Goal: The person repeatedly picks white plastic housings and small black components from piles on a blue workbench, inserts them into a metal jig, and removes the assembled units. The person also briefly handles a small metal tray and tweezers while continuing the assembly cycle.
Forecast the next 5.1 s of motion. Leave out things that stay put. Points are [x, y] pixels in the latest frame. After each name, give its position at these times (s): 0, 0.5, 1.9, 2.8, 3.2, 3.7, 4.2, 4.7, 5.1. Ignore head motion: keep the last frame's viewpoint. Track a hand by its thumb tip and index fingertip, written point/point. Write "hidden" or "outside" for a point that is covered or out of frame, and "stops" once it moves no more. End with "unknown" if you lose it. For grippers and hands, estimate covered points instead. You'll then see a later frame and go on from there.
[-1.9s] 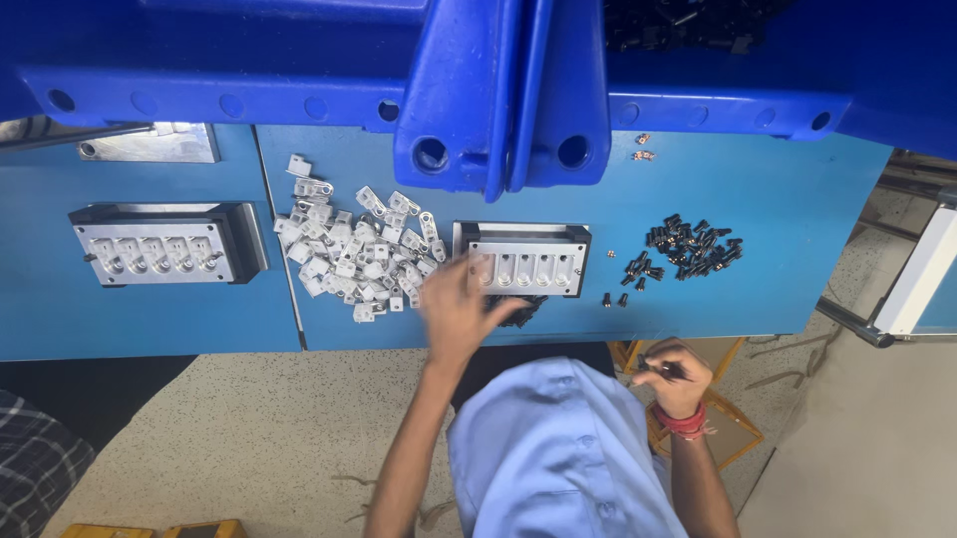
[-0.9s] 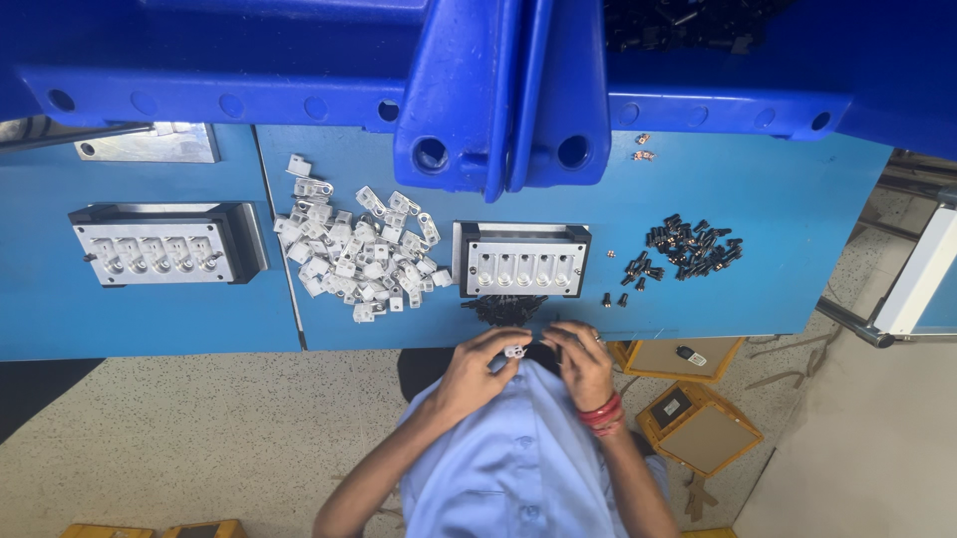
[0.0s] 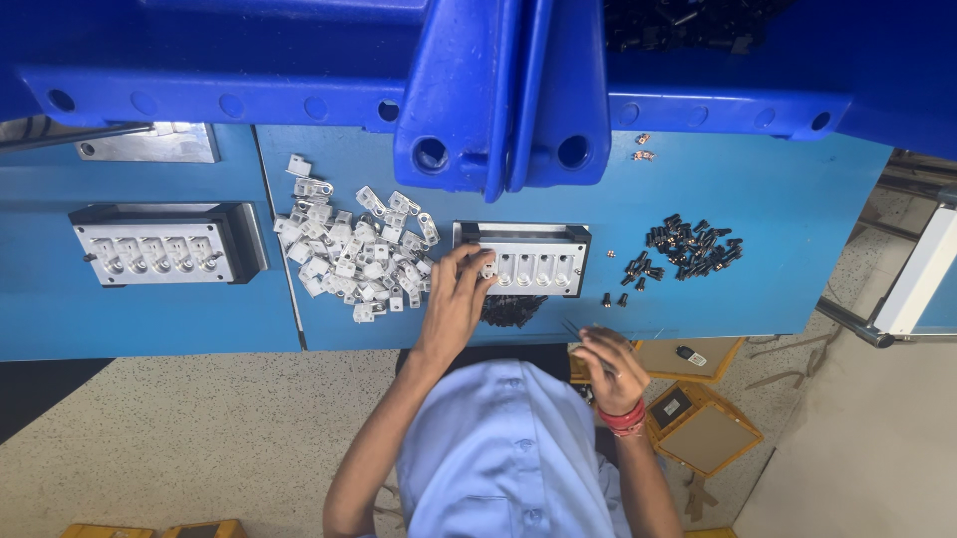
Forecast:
black tweezers: [589, 345] [622, 272] [543, 391] [550, 403] [567, 392] [648, 356] [617, 318] [554, 361] [552, 383]
white plastic housing: [440, 275] [440, 275] [486, 354] [515, 364] [504, 304] [506, 270] stops
left hand: [493, 282]/[488, 253] [468, 325]/[471, 304] [491, 363]/[483, 355] [516, 373]/[527, 350] [514, 317]/[506, 290] [500, 299]/[489, 270] [514, 299]/[504, 263] [422, 319]/[416, 303] [488, 358]/[466, 349]
right hand: [577, 350]/[586, 340] [612, 263]/[617, 254] [515, 387]/[524, 375] [543, 414]/[538, 398] [550, 396]/[552, 388] [634, 342]/[629, 332] [597, 313]/[609, 300] [531, 363]/[546, 353] [525, 391]/[538, 375]

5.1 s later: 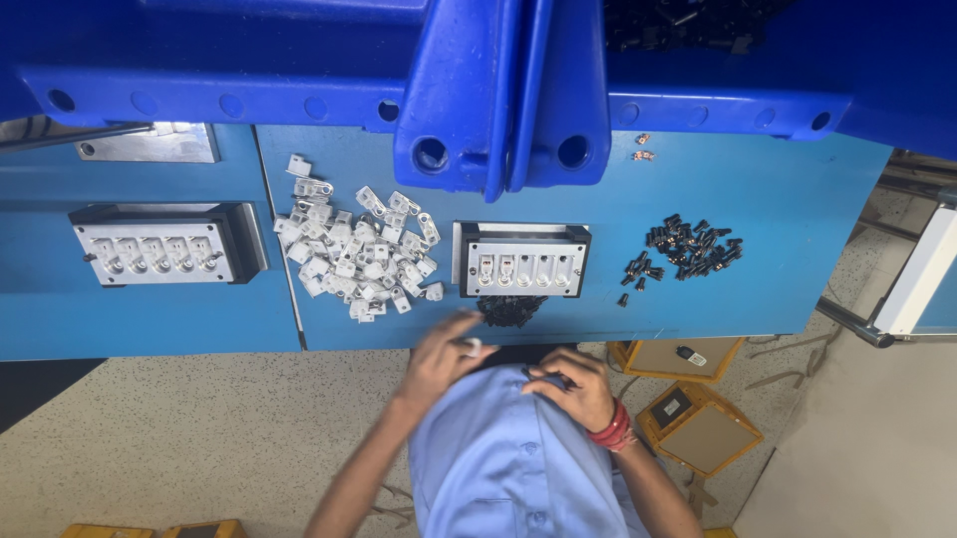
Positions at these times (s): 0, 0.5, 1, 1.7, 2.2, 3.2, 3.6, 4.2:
black tweezers: [553, 381] [576, 365] [576, 419] [615, 360] [636, 315] [576, 379] [597, 444] [583, 368]
white plastic housing: [471, 347] [541, 366] [516, 350] [528, 273] stops
white plastic housing: [434, 291] [434, 291] [434, 291] [434, 291] [436, 289] [505, 337] [535, 357] [559, 352]
left hand: [489, 356]/[467, 347] [545, 377]/[550, 353] [519, 356]/[531, 336] [534, 285]/[528, 255] [451, 301]/[441, 284] [533, 383]/[551, 359] [531, 363]/[549, 341] [549, 381]/[546, 326]
right hand: [526, 389]/[539, 373] [539, 375]/[559, 362] [555, 406]/[555, 397] [605, 361]/[620, 354] [615, 305]/[631, 292] [545, 378]/[562, 370] [569, 427]/[568, 418] [546, 358]/[565, 336]

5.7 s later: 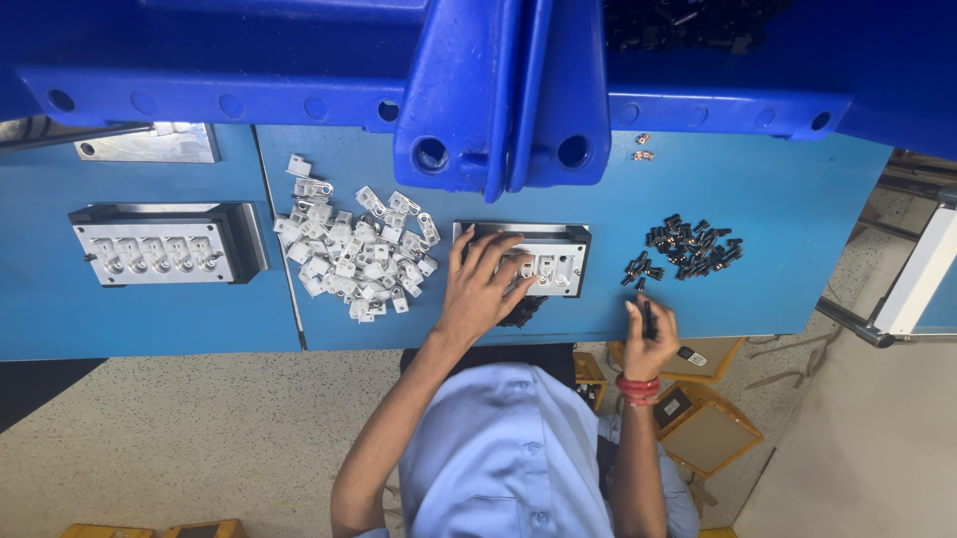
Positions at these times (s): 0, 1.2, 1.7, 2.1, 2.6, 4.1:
black tweezers: [646, 315] [557, 360] [572, 387] [576, 349] [550, 391] [595, 374]
white plastic housing: hidden [487, 346] [536, 356] [520, 346] [516, 357] [563, 269]
white plastic housing: hidden [426, 273] [426, 273] [426, 273] [426, 273] [520, 345]
left hand: [534, 279]/[525, 257] [482, 351]/[484, 331] [525, 347]/[543, 332] [538, 362]/[544, 335] [522, 366]/[532, 344] [526, 354]/[531, 333]
right hand: [630, 304]/[641, 297] [537, 356]/[547, 351] [542, 394]/[565, 380] [561, 349]/[563, 338] [539, 408]/[534, 395] [572, 363]/[578, 354]

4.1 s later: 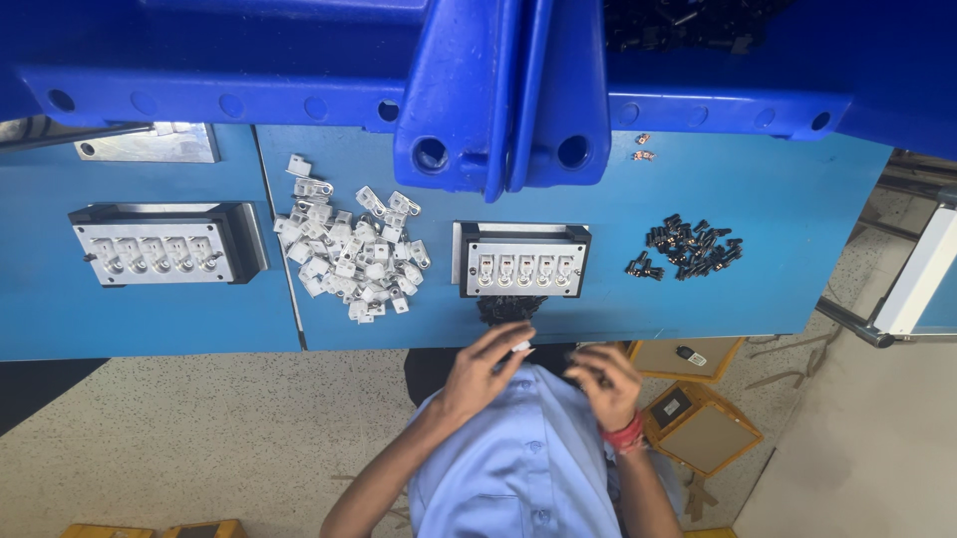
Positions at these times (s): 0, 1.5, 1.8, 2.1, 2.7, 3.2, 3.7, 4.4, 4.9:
black tweezers: [595, 375] [592, 379] [623, 390] [599, 377] [559, 341] [643, 280] [567, 370] [567, 400] [656, 272]
five-slot metal jig plate: [525, 269] [525, 269] [526, 267] [211, 313] [48, 277] stops
white plastic housing: [520, 345] [572, 368] [599, 375] [580, 364] [550, 318] stops
white plastic housing: hidden hidden hidden hidden hidden [434, 316] [472, 335] [533, 365] [486, 313]
left hand: [526, 355]/[531, 333] [552, 404]/[548, 330] [545, 291]/[533, 271] [236, 347]/[228, 321] [178, 337]/[177, 310] [435, 327]/[429, 305] [527, 377]/[538, 353] [535, 377]/[544, 351] [416, 325]/[393, 309]
right hand: [572, 364]/[578, 354] [562, 383]/[580, 360] [586, 387]/[606, 364] [570, 371]/[585, 350] [539, 331]/[556, 311] [621, 274]/[634, 261] [531, 378]/[543, 365] [557, 407]/[556, 401] [634, 259]/[648, 253]

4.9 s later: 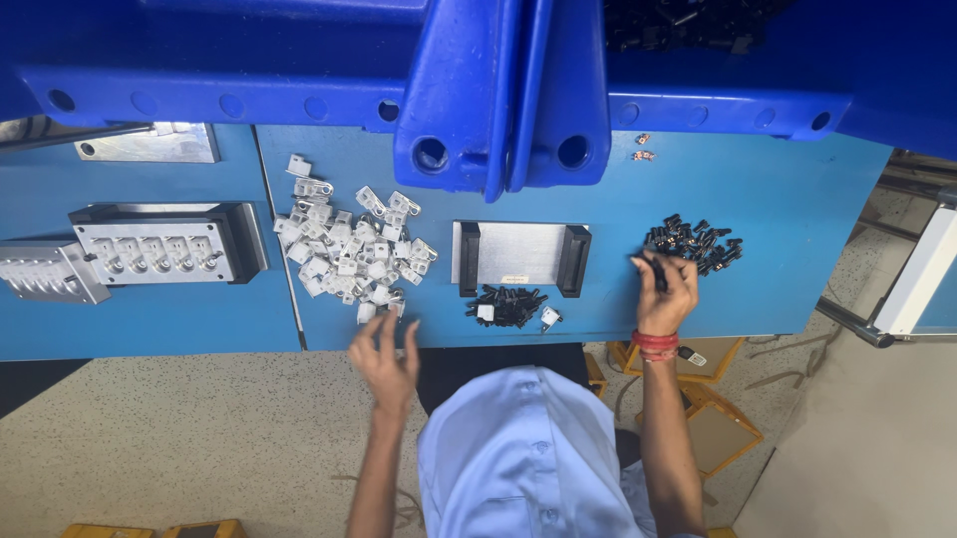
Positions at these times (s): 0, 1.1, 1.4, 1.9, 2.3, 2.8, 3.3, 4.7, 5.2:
black tweezers: [656, 272] [568, 375] [589, 433] [555, 344] [544, 398] [519, 393] [652, 396] [568, 335] [578, 285]
five-slot metal jig plate: hidden hidden [233, 311] [233, 311] [233, 311] [233, 311] [367, 383] [528, 270] [528, 270]
white plastic housing: [550, 317] [550, 317] [550, 317] [550, 317] [550, 317] [550, 317] [550, 317] [551, 317] [552, 273]
white plastic housing: [486, 312] [486, 312] [486, 312] [486, 312] [486, 312] [486, 312] [486, 312] [487, 313] [521, 272]
white plastic housing: [396, 306] [490, 350] [520, 364] [480, 338] [511, 365] [502, 387] [634, 380] [567, 271] [567, 271]
left hand: [416, 325]/[393, 309] [532, 385]/[537, 364] [522, 370]/[530, 347] [485, 343]/[489, 323] [514, 372]/[520, 347] [487, 443]/[476, 364] [399, 413]/[385, 345] [487, 329]/[495, 302] [528, 288]/[521, 262]
right hand: [634, 259]/[648, 253] [533, 383]/[542, 366] [568, 414]/[569, 405] [560, 360]/[545, 346] [549, 424]/[552, 416] [493, 403]/[502, 373] [621, 381]/[636, 367] [541, 332]/[560, 312] [552, 288]/[561, 266]

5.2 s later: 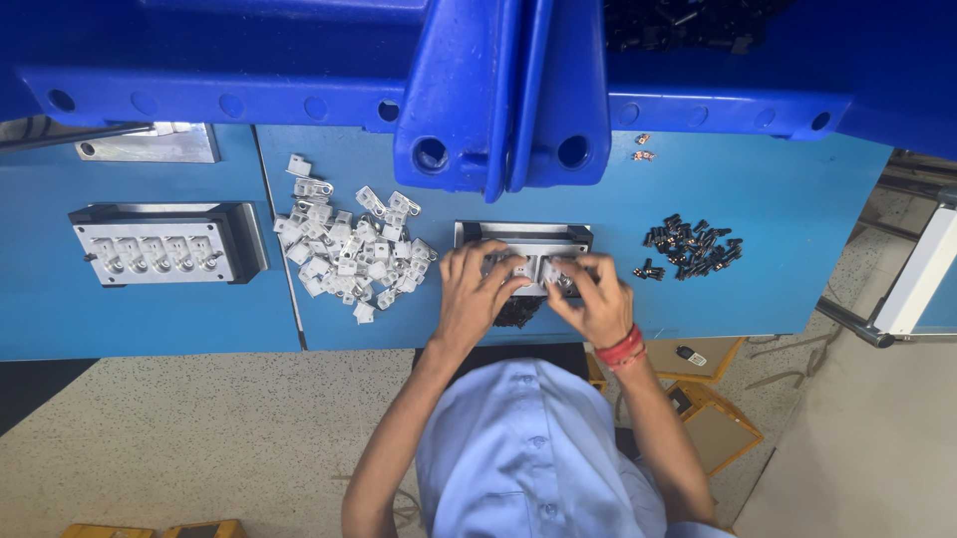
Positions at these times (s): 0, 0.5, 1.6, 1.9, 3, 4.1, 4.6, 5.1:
black tweezers: [577, 284] [633, 313] [553, 350] [546, 352] [569, 388] [656, 287] [560, 358] [553, 372]
white plastic housing: hidden hidden hidden hidden [535, 355] [527, 269] stops
white plastic housing: hidden hidden hidden hidden [411, 278] [411, 278] [414, 281] [523, 366]
left hand: [528, 287]/[520, 261] [519, 276]/[503, 250] [419, 299]/[406, 284] [410, 293]/[394, 277] [536, 366]/[549, 340] [525, 294]/[514, 252] [423, 292]/[401, 276] [520, 379]/[523, 357]
right hand: [551, 287]/[561, 264] [611, 294]/[619, 284] [539, 353]/[542, 337] [524, 349]/[527, 339] [560, 402]/[560, 389] [635, 275]/[647, 269] [540, 352]/[540, 344] [520, 372]/[536, 358]

